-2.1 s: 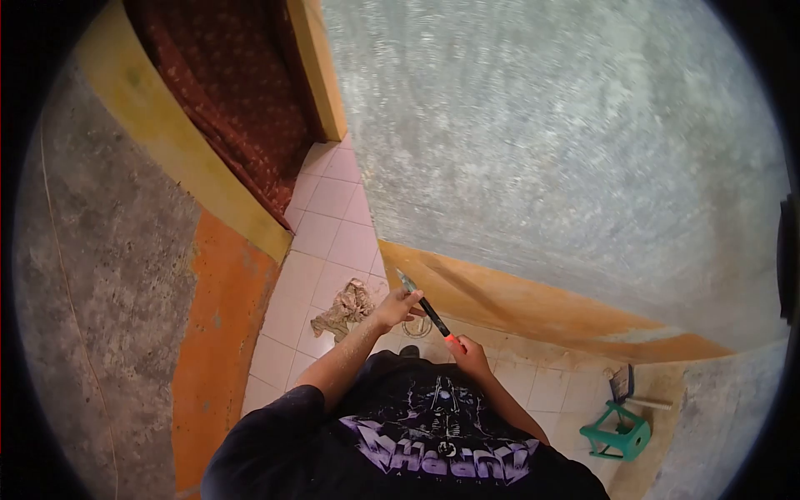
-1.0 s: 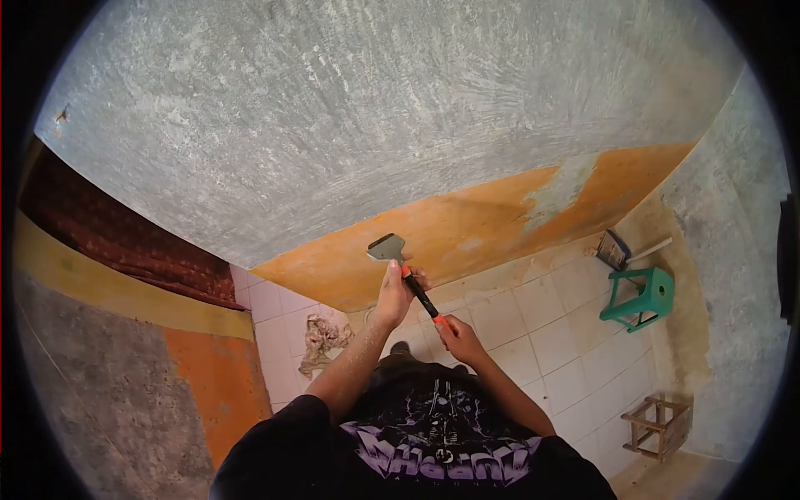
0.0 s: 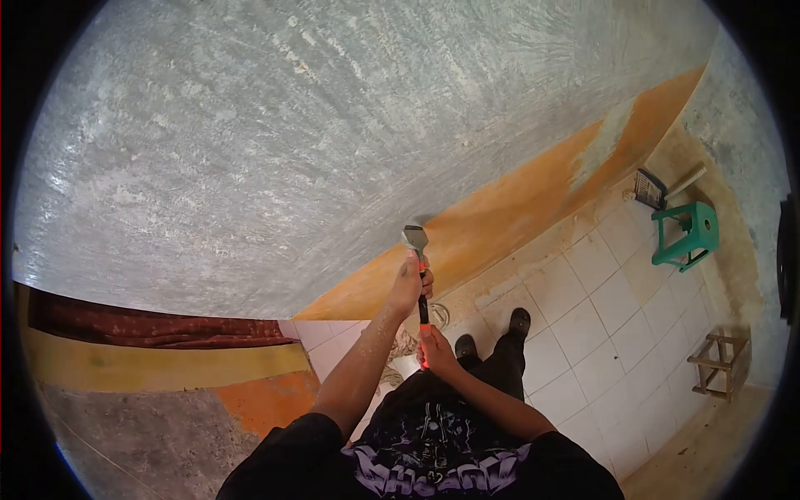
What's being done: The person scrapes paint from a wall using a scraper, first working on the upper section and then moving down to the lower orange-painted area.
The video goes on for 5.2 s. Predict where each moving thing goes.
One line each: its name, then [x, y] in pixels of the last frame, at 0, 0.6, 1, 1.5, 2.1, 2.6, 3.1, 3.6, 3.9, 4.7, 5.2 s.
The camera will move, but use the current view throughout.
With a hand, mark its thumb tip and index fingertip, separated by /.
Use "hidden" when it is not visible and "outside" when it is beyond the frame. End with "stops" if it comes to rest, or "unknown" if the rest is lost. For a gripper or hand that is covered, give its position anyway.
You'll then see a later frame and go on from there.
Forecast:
paint scraper with black and orange handle: [422, 292] [420, 289] [423, 287] [423, 285] [422, 284] [431, 279] [444, 269] [429, 282] [432, 280] [442, 270] [441, 273]
left hand: [410, 250]/[424, 268] [409, 250]/[424, 269] [411, 247]/[427, 264] [414, 245]/[430, 260] [413, 243]/[430, 260] [421, 235]/[439, 252] [437, 226]/[452, 243] [418, 242]/[435, 257] [422, 240]/[438, 254] [435, 227]/[450, 243] [435, 229]/[449, 245]
right hand: [423, 331]/[419, 341] [421, 328]/[420, 338] [423, 325]/[422, 335] [425, 321]/[422, 332] [421, 323]/[417, 333] [431, 316]/[426, 326] [438, 307]/[431, 319] [429, 319]/[426, 332] [431, 316]/[426, 330] [435, 309]/[429, 322] [437, 309]/[429, 324]

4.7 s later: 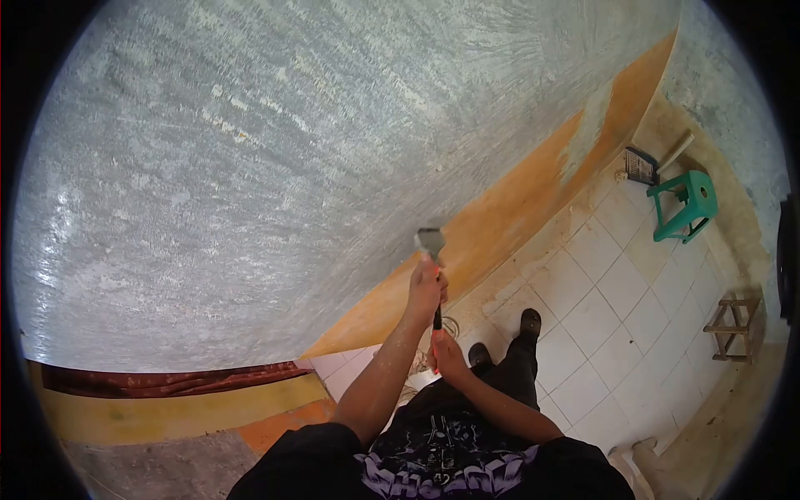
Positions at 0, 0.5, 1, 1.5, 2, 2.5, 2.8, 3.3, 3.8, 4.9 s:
paint scraper with black and orange handle: [438, 296] [437, 299] [454, 282] [444, 296] [463, 277] [475, 266] [472, 270] [506, 257] [632, 186] [627, 143]
left hand: [424, 255]/[442, 268] [424, 257]/[441, 270] [443, 239]/[458, 253] [428, 255]/[447, 269] [454, 231]/[468, 247] [463, 220]/[477, 238] [462, 223]/[477, 241] [487, 227]/[501, 236] [625, 159]/[632, 171] [612, 104]/[623, 114]
right hand: [437, 335]/[432, 347] [438, 334]/[433, 350] [456, 318]/[447, 336] [451, 331]/[445, 347] [463, 315]/[454, 331] [474, 305]/[463, 323] [473, 306]/[463, 323] [532, 304]/[534, 305] [654, 233]/[653, 238] [644, 175]/[641, 193]

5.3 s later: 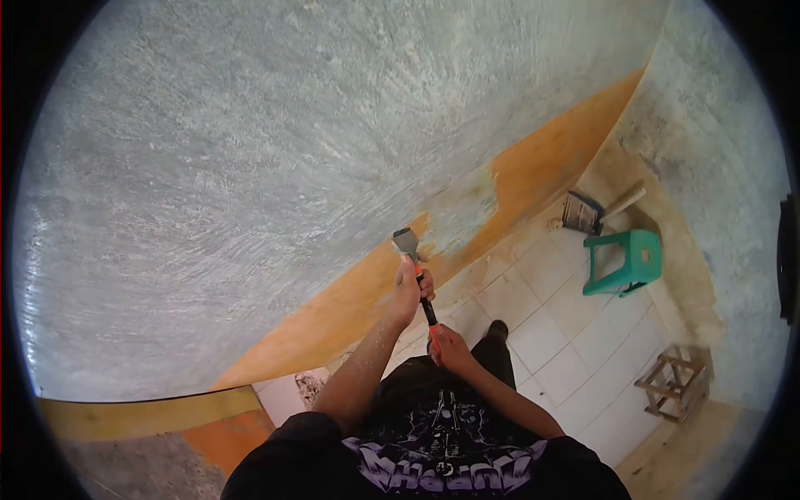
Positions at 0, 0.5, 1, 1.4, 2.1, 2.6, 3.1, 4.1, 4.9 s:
paint scraper with black and orange handle: [422, 292] [418, 279] [421, 280] [425, 276] [427, 275] [432, 269] [433, 269] [431, 268] [435, 263]
left hand: [404, 254]/[427, 262] [405, 237]/[426, 250] [406, 236]/[428, 247] [407, 234]/[429, 246] [414, 228]/[436, 241] [421, 223]/[441, 237] [423, 222]/[441, 234] [426, 217]/[443, 234] [434, 209]/[449, 228]
right hand: [437, 326]/[431, 341] [424, 316]/[419, 331] [429, 317]/[428, 332] [430, 314]/[429, 329] [431, 312]/[426, 327] [435, 307]/[429, 322] [437, 307]/[431, 325] [436, 304]/[429, 324] [436, 298]/[428, 319]

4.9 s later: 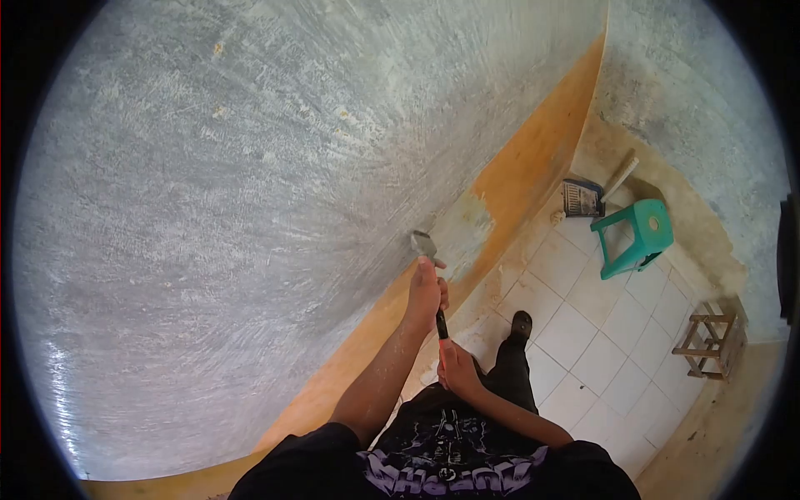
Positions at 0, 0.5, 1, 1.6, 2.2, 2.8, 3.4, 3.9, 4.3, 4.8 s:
paint scraper with black and orange handle: [438, 304] [451, 294] [449, 295] [465, 278] [482, 252] [515, 219] [550, 178] [590, 118] [589, 107] [592, 101]
left hand: [424, 253]/[444, 266] [433, 246]/[453, 259] [432, 246]/[453, 259] [447, 226]/[466, 239] [468, 196]/[486, 213] [498, 169]/[512, 184] [540, 127]/[553, 143] [578, 81]/[588, 92] [578, 73]/[586, 86] [579, 67]/[587, 82]
right hand: [447, 337]/[443, 357] [461, 330]/[457, 351] [461, 331]/[455, 354] [473, 314]/[468, 337] [490, 287]/[484, 310] [528, 254]/[523, 274] [555, 225]/[541, 225] [605, 152]/[592, 152] [602, 135]/[589, 137] [605, 128]/[591, 132]

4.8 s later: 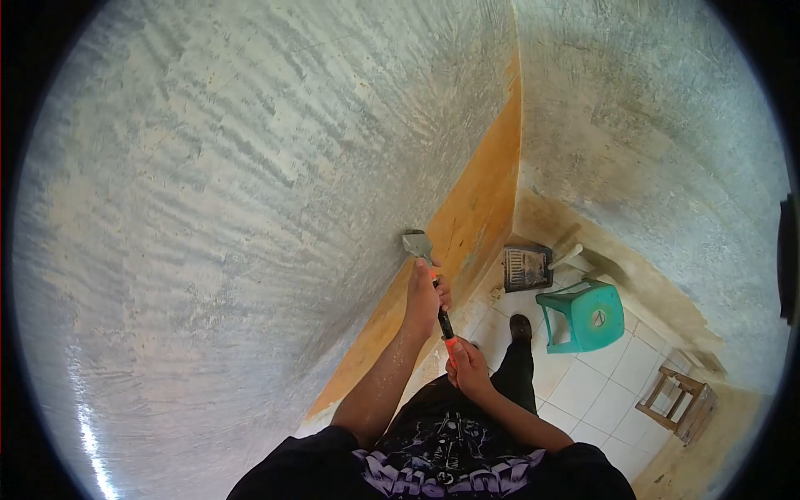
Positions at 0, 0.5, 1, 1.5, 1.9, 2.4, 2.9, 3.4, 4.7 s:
paint scraper with black and orange handle: [440, 305] [441, 305] [437, 312] [442, 308] [443, 306] [446, 302] [446, 305] [450, 301] [482, 248]
left hand: [415, 260]/[438, 268] [419, 257]/[439, 267] [417, 265]/[437, 274] [419, 261]/[440, 270] [419, 258]/[441, 268] [422, 254]/[443, 264] [424, 254]/[444, 265] [427, 249]/[446, 261] [462, 193]/[478, 205]
right hand: [454, 344]/[442, 338] [457, 345]/[442, 343] [457, 352]/[440, 353] [462, 345]/[444, 347] [463, 344]/[447, 347] [462, 341]/[446, 344] [466, 340]/[449, 344] [469, 337]/[451, 342] [499, 285]/[480, 288]

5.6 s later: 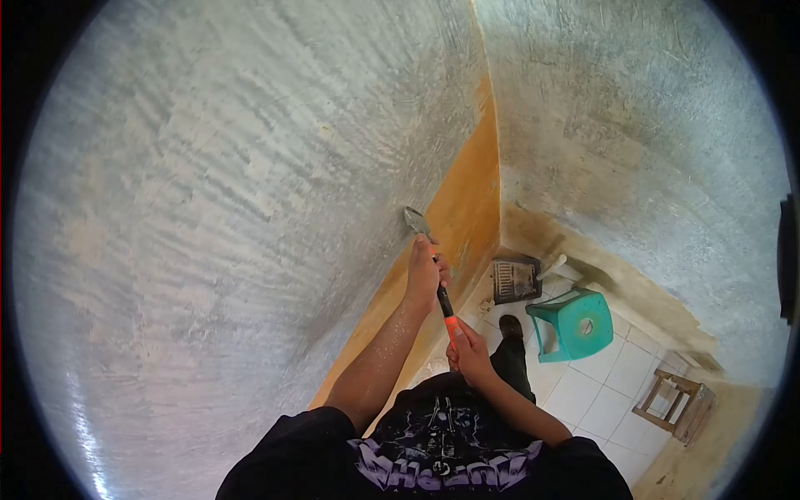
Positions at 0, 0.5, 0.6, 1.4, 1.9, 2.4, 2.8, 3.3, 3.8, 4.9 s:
paint scraper with black and orange handle: [440, 285] [439, 283] [442, 282] [468, 243] [488, 213] [468, 251] [466, 253] [468, 248] [474, 240] [502, 192]
left hand: [419, 236]/[436, 245] [420, 235]/[437, 244] [421, 233]/[438, 243] [448, 190]/[462, 201] [467, 164]/[480, 175] [445, 205]/[462, 213] [443, 204]/[458, 212] [445, 201]/[460, 210] [451, 191]/[465, 202] [481, 143]/[491, 156]
right hand: [454, 329]/[447, 318] [454, 326]/[442, 320] [457, 324]/[443, 319] [483, 279]/[465, 280] [507, 249]/[489, 253] [490, 286]/[478, 285] [485, 288]/[475, 284] [490, 284]/[476, 283] [492, 275]/[478, 277] [520, 222]/[503, 229]

